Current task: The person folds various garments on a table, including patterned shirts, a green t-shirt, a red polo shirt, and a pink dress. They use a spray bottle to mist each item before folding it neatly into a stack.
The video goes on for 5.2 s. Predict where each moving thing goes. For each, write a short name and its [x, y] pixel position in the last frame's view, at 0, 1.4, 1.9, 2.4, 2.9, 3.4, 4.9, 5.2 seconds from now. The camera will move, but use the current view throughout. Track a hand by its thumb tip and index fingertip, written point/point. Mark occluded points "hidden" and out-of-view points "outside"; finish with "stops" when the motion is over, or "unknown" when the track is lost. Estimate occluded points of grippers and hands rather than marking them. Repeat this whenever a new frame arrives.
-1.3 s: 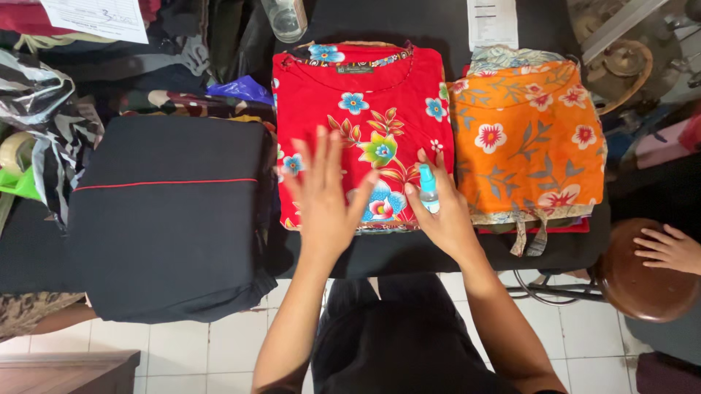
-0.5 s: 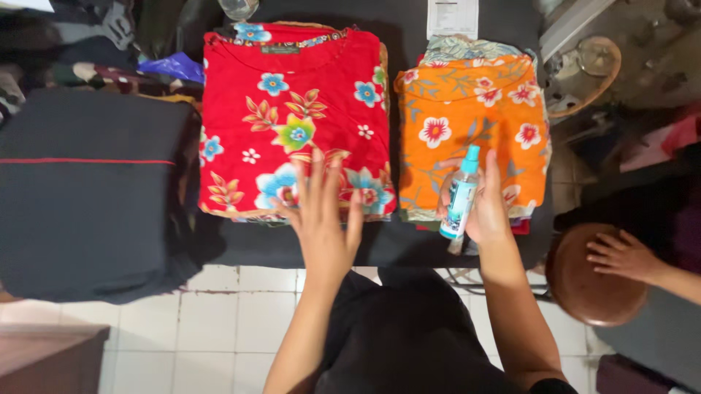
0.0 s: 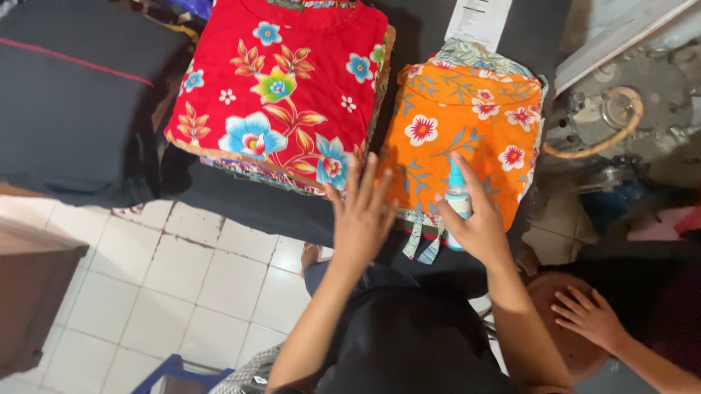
small spray bottle with turquoise cap: [458, 204] [476, 123] [510, 204] [502, 244] [509, 236] [512, 211] [506, 228] [540, 236]
orange floral garment: [466, 140] [466, 140] [466, 140] [466, 140] [466, 140] [447, 132] [454, 161] [460, 166]
left hand: [395, 202]/[386, 169] [414, 218]/[393, 190] [408, 215]/[402, 187] [418, 221]/[419, 197] [481, 241]/[486, 196] [420, 161]/[417, 138] [484, 262]/[476, 243] [418, 231]/[435, 229]
right hand: [438, 201]/[457, 158] [469, 126]/[459, 101] [491, 203]/[496, 179] [486, 238]/[496, 221] [490, 233]/[508, 204] [492, 196]/[518, 171] [486, 214]/[493, 199] [526, 222]/[532, 203]

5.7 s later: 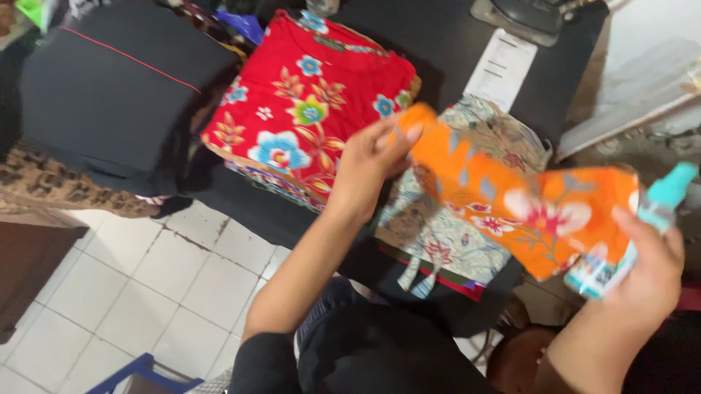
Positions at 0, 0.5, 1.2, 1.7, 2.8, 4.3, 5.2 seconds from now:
small spray bottle with turquoise cap: [633, 232] [467, 126] [386, 183] [411, 97] [407, 197] [481, 183] [494, 231]
orange floral garment: [515, 197] [326, 28] [262, 67] [280, 91] [313, 82] stops
left hand: [411, 137]/[416, 123] [211, 8]/[219, 1] [223, 107]/[205, 66] [311, 161]/[314, 112] [362, 158]/[353, 119] [402, 207]/[401, 182] [410, 215]/[413, 190]
right hand: [626, 218]/[630, 204] [455, 108]/[478, 81] [366, 164]/[388, 156] [393, 84]/[406, 79] [421, 165]/[398, 166] [462, 179]/[479, 178] [476, 222]/[488, 230]

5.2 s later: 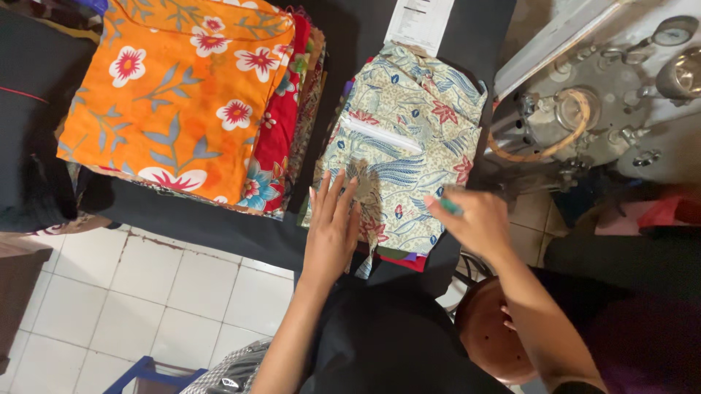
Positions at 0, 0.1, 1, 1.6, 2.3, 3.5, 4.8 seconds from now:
small spray bottle with turquoise cap: [450, 207] [450, 213] [473, 195] [489, 127] outside outside [243, 169]
cream batik garment with white zipper: [400, 148] [400, 148] [400, 144] [408, 103] outside outside [167, 52]
left hand: [357, 208]/[355, 181] [358, 210]/[357, 181] [398, 234]/[376, 191] [367, 190]/[394, 141] [272, 97]/[299, 34] outside [65, 128]/[78, 84]
right hand: [429, 202]/[445, 205] [432, 203]/[445, 198] [455, 166]/[463, 151] [469, 125]/[490, 73] outside outside [233, 153]/[224, 132]

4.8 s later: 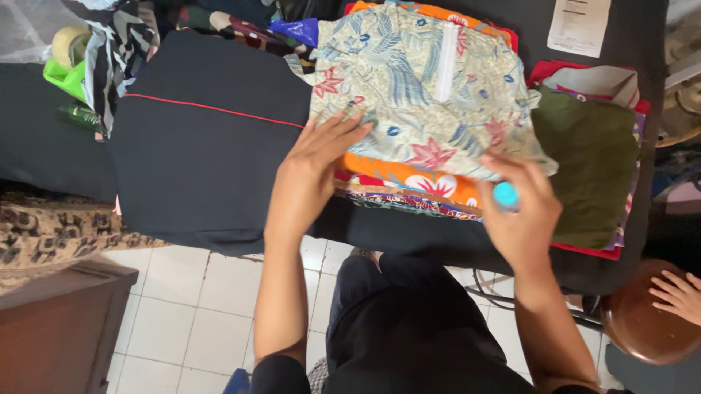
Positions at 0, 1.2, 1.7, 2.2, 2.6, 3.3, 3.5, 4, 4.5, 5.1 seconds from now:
small spray bottle with turquoise cap: [505, 197] [488, 180] [487, 194] [441, 112] [407, 91] [391, 72] [339, 63] [553, 114] [509, 209] [508, 214]
cream batik garment with white zipper: [422, 93] [411, 110] [401, 115] [410, 119] [411, 128] stops
left hand: [331, 167]/[363, 129] [390, 141]/[380, 97] [386, 161]/[366, 109] [411, 136]/[382, 83] [411, 146]/[380, 89] [393, 133]/[331, 88] [393, 133]/[330, 89] [388, 132]/[366, 77] [450, 176]/[442, 124] [472, 192]/[467, 148]
right hand: [482, 182]/[487, 164] [473, 168]/[485, 146] [466, 180]/[470, 160] [417, 106]/[409, 79] [396, 95]/[381, 69] [385, 81]/[359, 53] [349, 73]/[321, 57] [514, 101]/[520, 71] [484, 193]/[492, 164] [487, 202]/[491, 169]

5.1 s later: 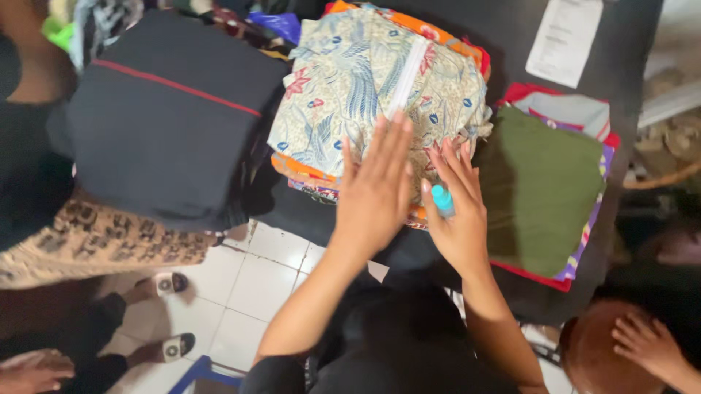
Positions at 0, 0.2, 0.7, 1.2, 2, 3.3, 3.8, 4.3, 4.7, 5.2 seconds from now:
small spray bottle with turquoise cap: [442, 201] [447, 218] [416, 299] outside outside [422, 143] [392, 129] [398, 121] [401, 129] [417, 193]
left hand: [408, 171]/[408, 126] [427, 199]/[420, 154] [394, 303]/[358, 278] outside outside [304, 100]/[292, 70] [331, 115]/[297, 81] [345, 99]/[331, 46] [363, 107]/[355, 57] [392, 151]/[381, 99]
right hand: [426, 187]/[433, 154] [429, 203]/[431, 166] [395, 299]/[366, 272] outside outside [389, 144]/[398, 105] [355, 131]/[368, 100] [367, 112]/[383, 78] [379, 116]/[396, 86] [397, 179]/[427, 148]

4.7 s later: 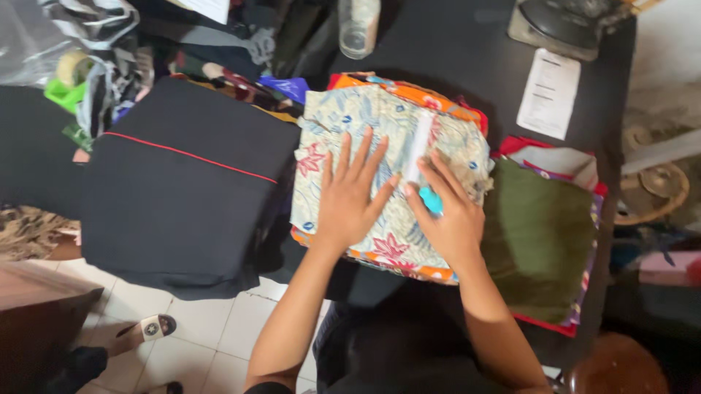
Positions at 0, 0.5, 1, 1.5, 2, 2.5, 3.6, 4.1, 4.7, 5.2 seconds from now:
small spray bottle with turquoise cap: [432, 201] [454, 257] [480, 267] [577, 304] [607, 293] [622, 289] [576, 281] [555, 267] [505, 280] [505, 280]
left hand: [395, 184]/[384, 140] [426, 222]/[412, 177] [432, 228]/[415, 184] [456, 235]/[444, 195] [538, 287]/[531, 253] [550, 296]/[539, 264] [527, 291]/[523, 270] [392, 304]/[387, 289] [312, 272]/[316, 255] [287, 241]/[317, 240]
right hand: [410, 191]/[424, 164] [429, 244]/[453, 214] [444, 255]/[468, 222] [568, 281]/[562, 268] [586, 283]/[585, 256] [602, 277]/[609, 244] [554, 268]/[562, 229] [529, 261]/[538, 239] [476, 265]/[459, 257] [496, 261]/[448, 247]

